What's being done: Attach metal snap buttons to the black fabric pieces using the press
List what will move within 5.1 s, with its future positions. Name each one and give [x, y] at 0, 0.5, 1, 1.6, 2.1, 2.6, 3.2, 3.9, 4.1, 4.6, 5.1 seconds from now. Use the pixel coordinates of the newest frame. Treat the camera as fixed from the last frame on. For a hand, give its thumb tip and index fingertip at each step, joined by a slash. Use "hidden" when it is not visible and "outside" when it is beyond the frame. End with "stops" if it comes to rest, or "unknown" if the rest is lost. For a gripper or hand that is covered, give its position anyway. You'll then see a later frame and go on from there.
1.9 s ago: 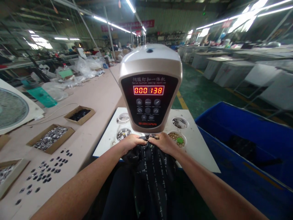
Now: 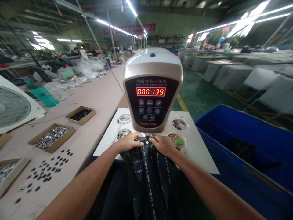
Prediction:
black printed fabric piece: [150, 168] [149, 168] [148, 188] outside outside outside outside outside outside outside outside
silver metal snap part: [147, 142] [147, 144] [144, 172] outside outside outside outside outside outside outside hidden
left hand: [144, 145]/[142, 142] [143, 146]/[142, 143] [142, 172]/[142, 168] outside outside outside outside outside outside outside outside
right hand: [151, 138]/[150, 139] [150, 140]/[149, 139] [147, 162]/[147, 158] [128, 202]/[127, 196] outside/[109, 219] outside outside outside outside outside outside

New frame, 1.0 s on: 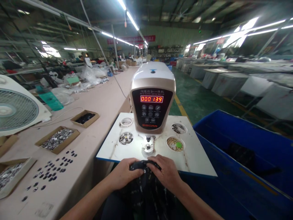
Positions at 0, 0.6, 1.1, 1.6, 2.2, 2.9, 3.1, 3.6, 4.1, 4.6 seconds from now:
black printed fabric piece: [149, 186] outside outside outside outside outside outside outside outside outside
silver metal snap part: [145, 171] [127, 217] outside outside outside outside outside outside hidden hidden
left hand: [143, 171]/[143, 168] outside/[130, 218] outside outside outside outside outside outside outside outside
right hand: [148, 162]/[147, 159] [131, 197]/[129, 192] [114, 219]/[113, 211] outside/[109, 214] outside/[108, 216] outside outside/[108, 218] outside outside outside

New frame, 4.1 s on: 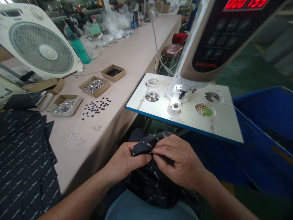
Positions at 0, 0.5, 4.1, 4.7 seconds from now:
black printed fabric piece: [27, 162] [27, 162] outside [93, 162]
left hand: [153, 158]/[151, 159] [156, 162]/[148, 166] [48, 169]/[67, 159] [96, 126]/[86, 99]
right hand: [157, 153]/[152, 155] [158, 155]/[156, 159] [64, 195]/[69, 154] [139, 116]/[136, 114]

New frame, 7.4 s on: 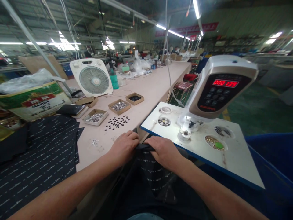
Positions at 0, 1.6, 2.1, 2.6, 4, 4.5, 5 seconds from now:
black printed fabric piece: [153, 171] [142, 176] [149, 169] hidden hidden [147, 180] [147, 186]
left hand: [136, 146]/[138, 147] [140, 173]/[136, 174] [144, 185]/[138, 179] [148, 184]/[143, 180] [146, 184]/[142, 179] [141, 184]/[138, 179] [137, 178]/[139, 175]
right hand: [148, 148]/[145, 146] [143, 167]/[139, 156] [116, 133]/[116, 134] [113, 128]/[114, 129] [114, 130]/[112, 131] [114, 132]/[113, 132] [115, 133]/[112, 134]

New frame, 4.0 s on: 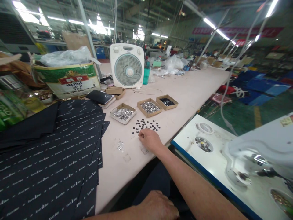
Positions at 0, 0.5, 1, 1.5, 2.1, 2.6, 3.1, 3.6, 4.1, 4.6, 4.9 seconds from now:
black snap button cap: [140, 133] [141, 137] [140, 140] [142, 139] outside outside outside outside hidden hidden hidden
left hand: outside/[168, 217] outside outside/[172, 218] outside/[170, 216] outside outside outside outside outside outside outside
right hand: [142, 137]/[140, 137] [143, 140]/[140, 139] [143, 142]/[139, 141] [143, 142]/[142, 143] outside outside outside outside outside outside outside

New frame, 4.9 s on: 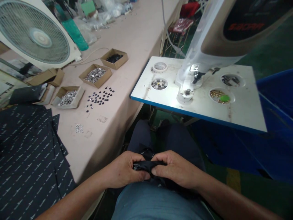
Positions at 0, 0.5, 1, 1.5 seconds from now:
black printed fabric piece: [151, 170] [156, 172] [154, 161] [140, 145]
left hand: [149, 178]/[143, 176] [150, 177]/[142, 175] [151, 166]/[153, 156] [149, 150]/[150, 139]
right hand: [154, 173]/[150, 174] [154, 168]/[152, 167] [153, 153]/[157, 161] [112, 128]/[112, 129]

